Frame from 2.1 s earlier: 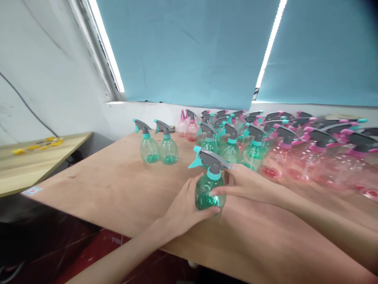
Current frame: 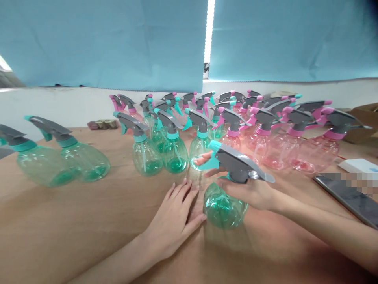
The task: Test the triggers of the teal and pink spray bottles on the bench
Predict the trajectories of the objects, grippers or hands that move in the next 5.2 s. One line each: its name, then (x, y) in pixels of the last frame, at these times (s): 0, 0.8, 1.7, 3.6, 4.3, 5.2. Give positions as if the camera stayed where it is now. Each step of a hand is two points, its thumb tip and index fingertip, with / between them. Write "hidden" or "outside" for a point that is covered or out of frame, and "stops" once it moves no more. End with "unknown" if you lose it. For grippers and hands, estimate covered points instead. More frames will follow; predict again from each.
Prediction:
right hand: (216, 181)/(201, 163) (213, 182)/(199, 167) (215, 182)/(198, 164) (221, 183)/(226, 187) (217, 181)/(197, 159) (211, 182)/(198, 161)

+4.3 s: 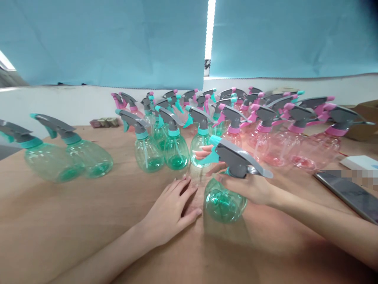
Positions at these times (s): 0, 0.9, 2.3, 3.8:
right hand: (217, 177)/(198, 155) (211, 178)/(199, 157) (215, 177)/(212, 174) (216, 177)/(205, 158)

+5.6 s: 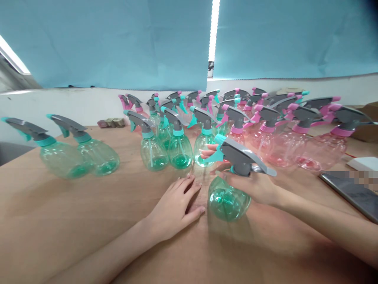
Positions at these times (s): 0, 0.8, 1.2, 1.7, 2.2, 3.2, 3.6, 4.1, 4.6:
right hand: (219, 174)/(217, 172) (225, 175)/(221, 172) (226, 180)/(218, 180) (221, 176)/(201, 157) (221, 175)/(201, 150) (219, 176)/(205, 168) (220, 175)/(204, 160) (228, 177)/(233, 181) (223, 174)/(213, 170)

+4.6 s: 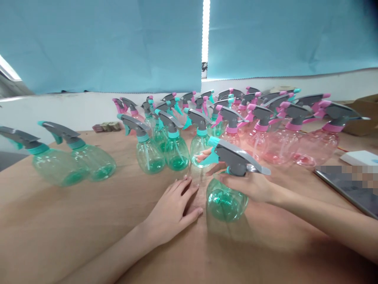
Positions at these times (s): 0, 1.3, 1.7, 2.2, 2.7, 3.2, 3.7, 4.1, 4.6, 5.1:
teal spray bottle with grey head: (229, 189) (173, 203) (104, 232) (101, 187) (116, 163) (120, 159) (119, 154) stops
teal spray bottle with grey head: (149, 149) (149, 149) (149, 149) (149, 149) (149, 155) (150, 155) (150, 169) (163, 204) (220, 214) (236, 192)
right hand: (218, 175)/(209, 172) (157, 190)/(160, 192) (59, 226)/(66, 201) (131, 166)/(141, 153) (136, 158)/(152, 138) (132, 154)/(149, 144) (132, 169)/(147, 161) (139, 219)/(159, 197) (204, 207)/(202, 186) (230, 177)/(215, 168)

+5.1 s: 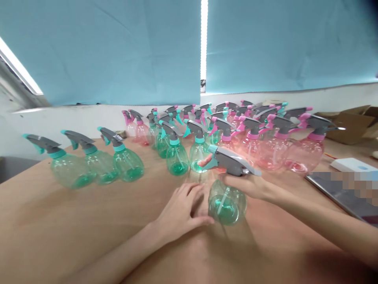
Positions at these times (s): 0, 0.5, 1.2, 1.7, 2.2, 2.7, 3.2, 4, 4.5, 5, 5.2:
left hand: (215, 223)/(207, 187) (200, 209)/(196, 186) (199, 206)/(197, 186) (198, 205)/(197, 186) (199, 205)/(196, 186) (198, 204)/(196, 186) (198, 200)/(196, 187) (198, 201)/(197, 187) (199, 204)/(196, 187) stops
right hand: (222, 178)/(209, 169) (225, 176)/(226, 175) (219, 173)/(205, 157) (219, 173)/(201, 154) (218, 173)/(200, 155) (219, 173)/(200, 149) (222, 174)/(215, 173) (221, 173)/(201, 155) (221, 175)/(202, 157) stops

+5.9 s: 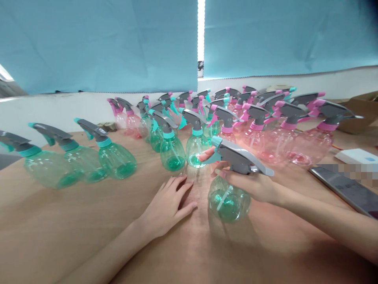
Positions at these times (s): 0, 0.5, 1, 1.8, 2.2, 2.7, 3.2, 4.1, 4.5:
right hand: (222, 175)/(201, 157) (223, 176)/(202, 162) (226, 174)/(225, 175) (224, 173)/(205, 160) (224, 174)/(207, 162) (222, 175)/(205, 158) (223, 175)/(204, 156) (225, 176)/(212, 167) (232, 179)/(238, 180)

